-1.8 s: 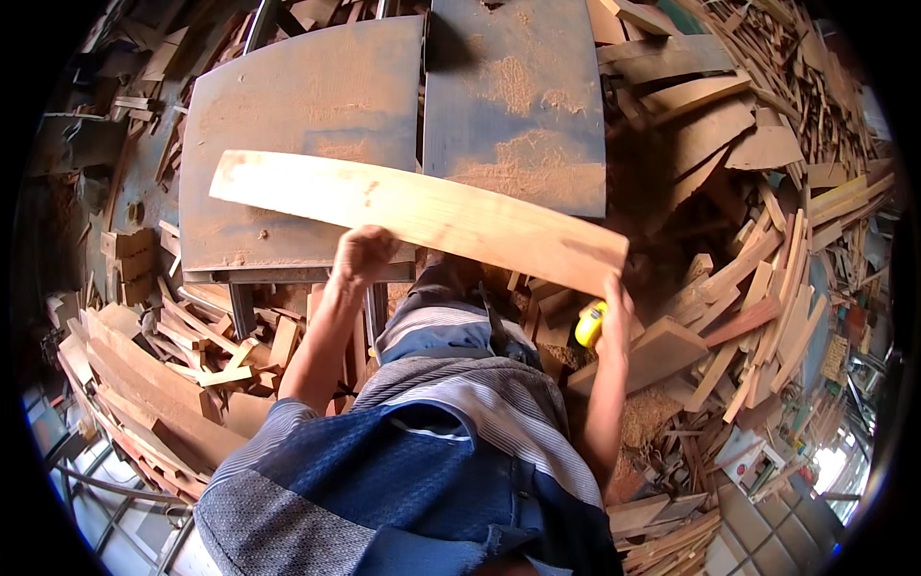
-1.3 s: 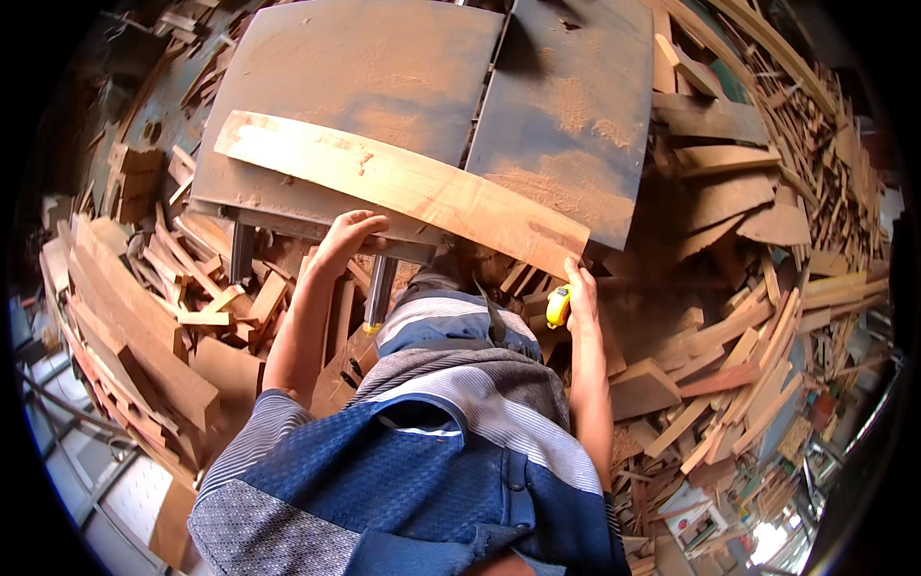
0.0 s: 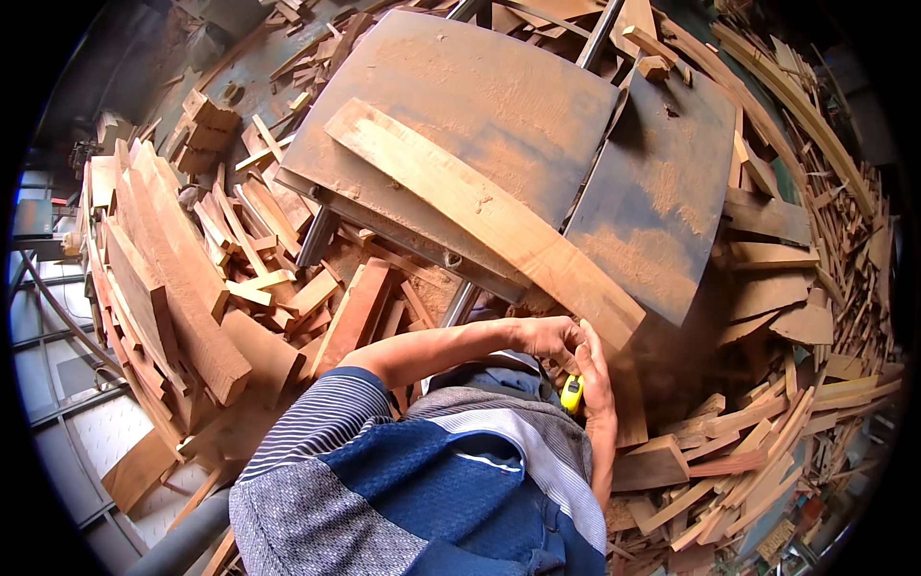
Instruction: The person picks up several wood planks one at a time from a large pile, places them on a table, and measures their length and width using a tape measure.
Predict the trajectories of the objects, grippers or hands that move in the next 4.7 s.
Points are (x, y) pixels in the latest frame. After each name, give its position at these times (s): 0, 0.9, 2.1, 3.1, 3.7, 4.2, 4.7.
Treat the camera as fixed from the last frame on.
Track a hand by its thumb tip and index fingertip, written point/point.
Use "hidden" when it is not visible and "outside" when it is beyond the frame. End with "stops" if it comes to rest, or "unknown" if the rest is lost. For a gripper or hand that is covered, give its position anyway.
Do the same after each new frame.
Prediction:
yellow tape measure: (571, 392) (592, 365) (619, 356) (615, 354) (619, 360) (623, 361) (583, 352)
left hand: (577, 373)/(578, 372) (389, 145)/(379, 144) (430, 237)/(429, 229) (429, 235)/(433, 232) (435, 242)/(437, 234) (447, 244)/(445, 232) (386, 180)/(408, 183)
right hand: (584, 344)/(582, 323) (592, 332)/(591, 340) (633, 331)/(633, 333) (628, 328)/(624, 329) (633, 332)/(633, 335) (636, 334)/(636, 338) (577, 327)/(574, 324)

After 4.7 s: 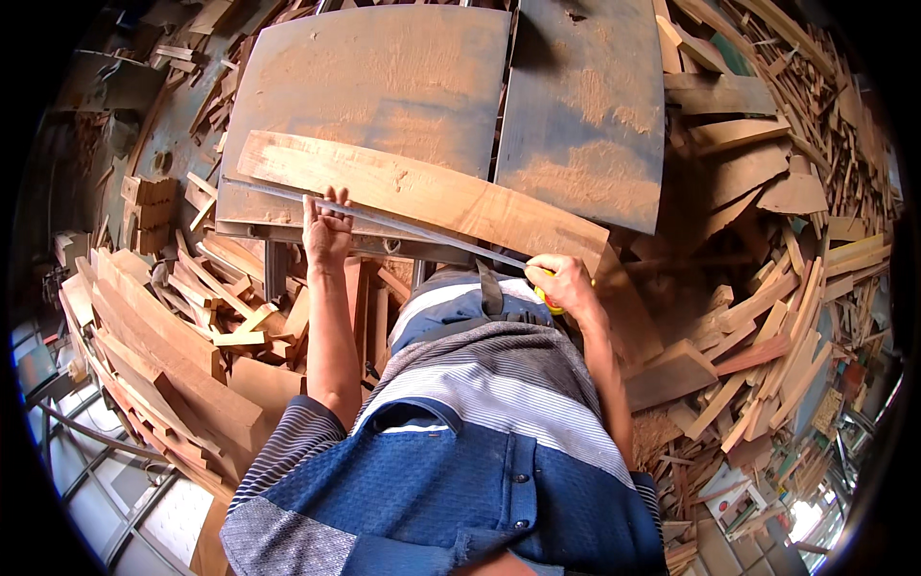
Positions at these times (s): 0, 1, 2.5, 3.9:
long pale wood plank: (424, 192) (427, 201) (418, 230) (411, 219)
yellow tape measure: (548, 294) (568, 345) (588, 309) (603, 287)
left hand: (305, 197)/(326, 189) (398, 216)/(415, 164) (399, 232)/(401, 200) (431, 273)/(422, 255)
right hand: (533, 271)/(531, 267) (581, 321)/(575, 313) (607, 268)/(604, 265) (597, 259)/(612, 224)

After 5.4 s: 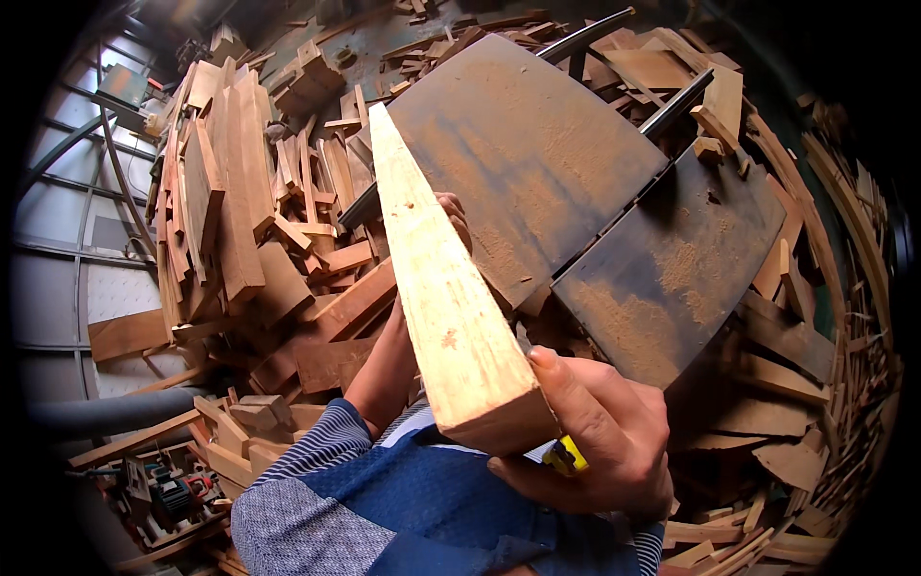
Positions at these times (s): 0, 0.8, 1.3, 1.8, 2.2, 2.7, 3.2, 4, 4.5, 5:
long pale wood plank: (436, 281) (435, 273) (536, 242) (516, 236) (509, 236) (507, 237) (508, 242) (527, 230) (547, 213) (549, 210)
yellow tape measure: (566, 455) (558, 461) (615, 432) (598, 425) (594, 409) (579, 406) (527, 443) hidden hidden hidden
left hand: (375, 221)/(452, 203) (387, 216)/(471, 202) (537, 239)/(551, 244) (542, 271)/(545, 272) (514, 334)/(504, 327) (490, 307)/(486, 300) (480, 248)/(503, 228) (492, 215)/(527, 207) (521, 198)/(541, 185) (524, 194)/(544, 181)
right hand: (499, 455)/(535, 349) (503, 446)/(541, 359) (633, 390)/(639, 388) (618, 384)/(617, 406) (610, 376)/(607, 395) (597, 376)/(590, 392) (539, 429)/(537, 426) (503, 445)/(504, 442) (503, 441)/(499, 440) (508, 438)/(505, 438)

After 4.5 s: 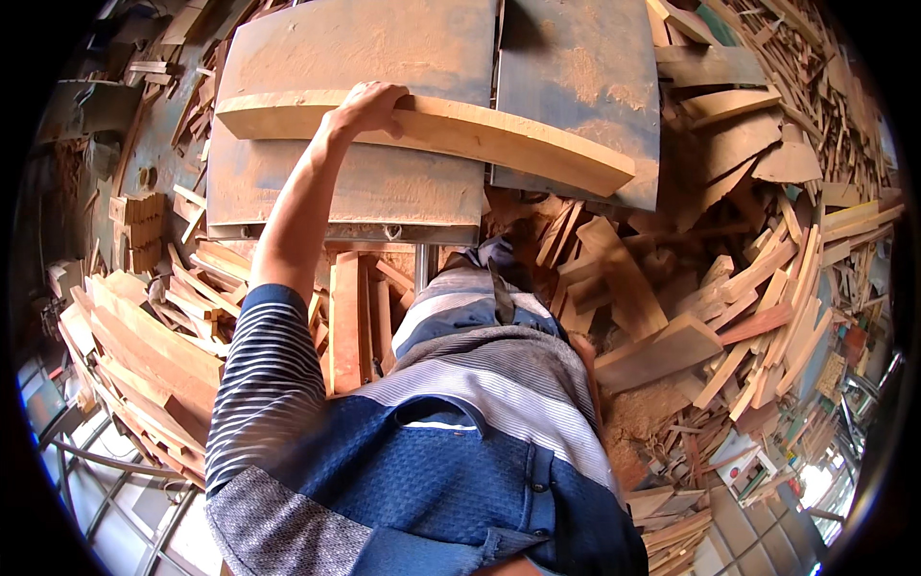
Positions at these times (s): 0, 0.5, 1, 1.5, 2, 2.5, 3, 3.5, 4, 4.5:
long pale wood plank: (429, 125) (428, 121) (410, 140) (418, 149) (427, 151) (432, 152) stops
yellow tape measure: hidden hidden hidden (595, 282) (587, 208) (601, 211) (564, 266) (571, 269) (566, 266) (565, 264)
left hand: (394, 134)/(400, 107) (393, 128)/(401, 101) (398, 149)/(398, 128) (392, 151)/(393, 135) (392, 151)/(390, 133) stops
right hand: (565, 334)/(560, 336) (566, 329)/(563, 330) (572, 330)/(569, 331) (610, 263)/(599, 259) (601, 172)/(599, 189) (622, 188)/(611, 199) (565, 245)/(576, 235) (560, 253)/(567, 257) (556, 247)/(566, 255) (550, 250)/(569, 258)

